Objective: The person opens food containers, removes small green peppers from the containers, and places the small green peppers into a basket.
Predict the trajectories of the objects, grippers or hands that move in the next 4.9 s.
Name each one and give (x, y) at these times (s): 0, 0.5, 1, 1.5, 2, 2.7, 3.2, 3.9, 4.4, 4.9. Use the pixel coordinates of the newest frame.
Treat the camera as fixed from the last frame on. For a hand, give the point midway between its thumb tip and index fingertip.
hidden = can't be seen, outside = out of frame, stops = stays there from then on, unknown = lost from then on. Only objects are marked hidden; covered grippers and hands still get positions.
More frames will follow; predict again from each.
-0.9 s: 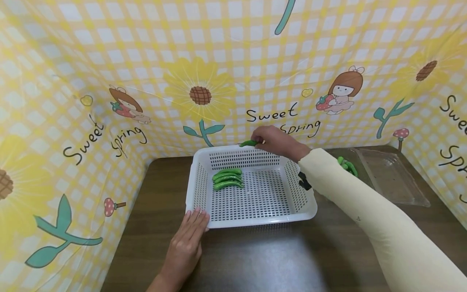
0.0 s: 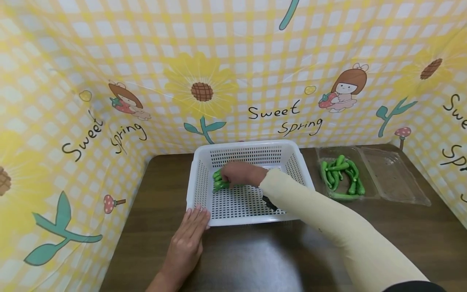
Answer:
small green pepper: hidden hidden hidden hidden hidden (318, 138) (284, 130) (235, 151) (219, 178) (221, 192)
right hand: (223, 184) (224, 183) (272, 143) (330, 165) (328, 163) (313, 141) (280, 134) (231, 152) (217, 178) (220, 192)

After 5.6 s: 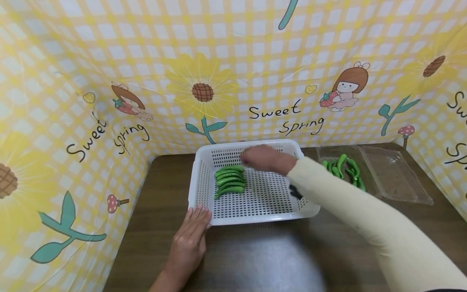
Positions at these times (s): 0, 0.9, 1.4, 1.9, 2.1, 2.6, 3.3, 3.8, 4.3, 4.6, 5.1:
small green pepper: (330, 175) (330, 175) (329, 173) (317, 144) (299, 138) (250, 150) (220, 188) (223, 197) (232, 194) stops
right hand: (241, 166) (321, 169) (322, 170) (307, 149) (292, 142) (245, 153) (218, 189) (223, 198) (248, 159) (296, 150) (313, 168)

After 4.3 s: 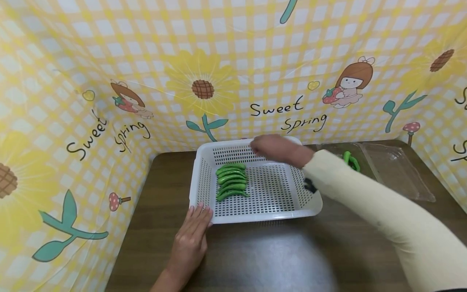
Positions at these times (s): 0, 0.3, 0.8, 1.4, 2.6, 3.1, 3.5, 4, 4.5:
small green pepper: (325, 171) (325, 171) (325, 171) (328, 165) (263, 151) (256, 161) (255, 165) (261, 165) (261, 165)
right hand: (249, 157) (298, 148) (315, 166) (323, 161) (261, 148) (256, 161) (253, 164) (256, 159) (301, 138)

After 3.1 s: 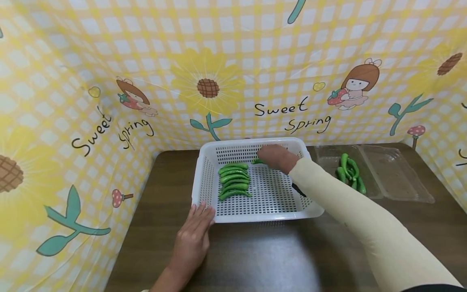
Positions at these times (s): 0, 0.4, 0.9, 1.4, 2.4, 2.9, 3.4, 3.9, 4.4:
small green pepper: (344, 161) (344, 161) (344, 161) (344, 161) (342, 163) (335, 142) (305, 126) (273, 136) (260, 161)
right hand: (259, 161) (256, 164) (259, 159) (305, 139) (334, 157) (326, 143) (298, 130) (267, 141) (257, 159)

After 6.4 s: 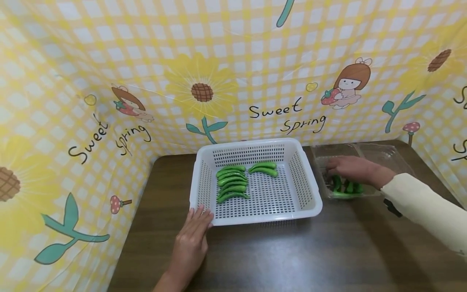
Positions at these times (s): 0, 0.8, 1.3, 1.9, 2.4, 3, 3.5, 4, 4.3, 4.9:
small green pepper: (336, 180) (325, 154) (311, 135) (276, 144) (261, 163) (257, 177) (267, 178) stops
small green pepper: hidden hidden hidden hidden hidden hidden hidden hidden (348, 172) (340, 159)
right hand: (323, 176) (321, 158) (304, 142) (272, 149) (258, 166) (258, 177) (277, 153) (331, 172) (339, 168) (331, 162)

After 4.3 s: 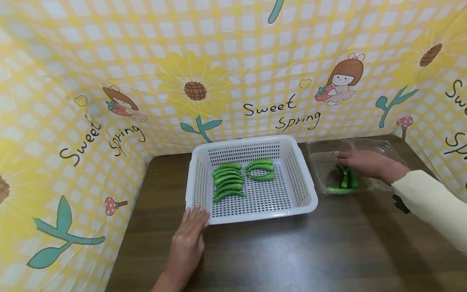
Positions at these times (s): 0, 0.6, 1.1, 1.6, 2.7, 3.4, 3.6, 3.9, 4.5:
small green pepper: (343, 168) (334, 155) (307, 136) (280, 133) (251, 179) (261, 181) stops
right hand: (334, 164) (326, 159) (297, 142) (269, 140) (248, 183) (252, 169) (266, 154) unknown

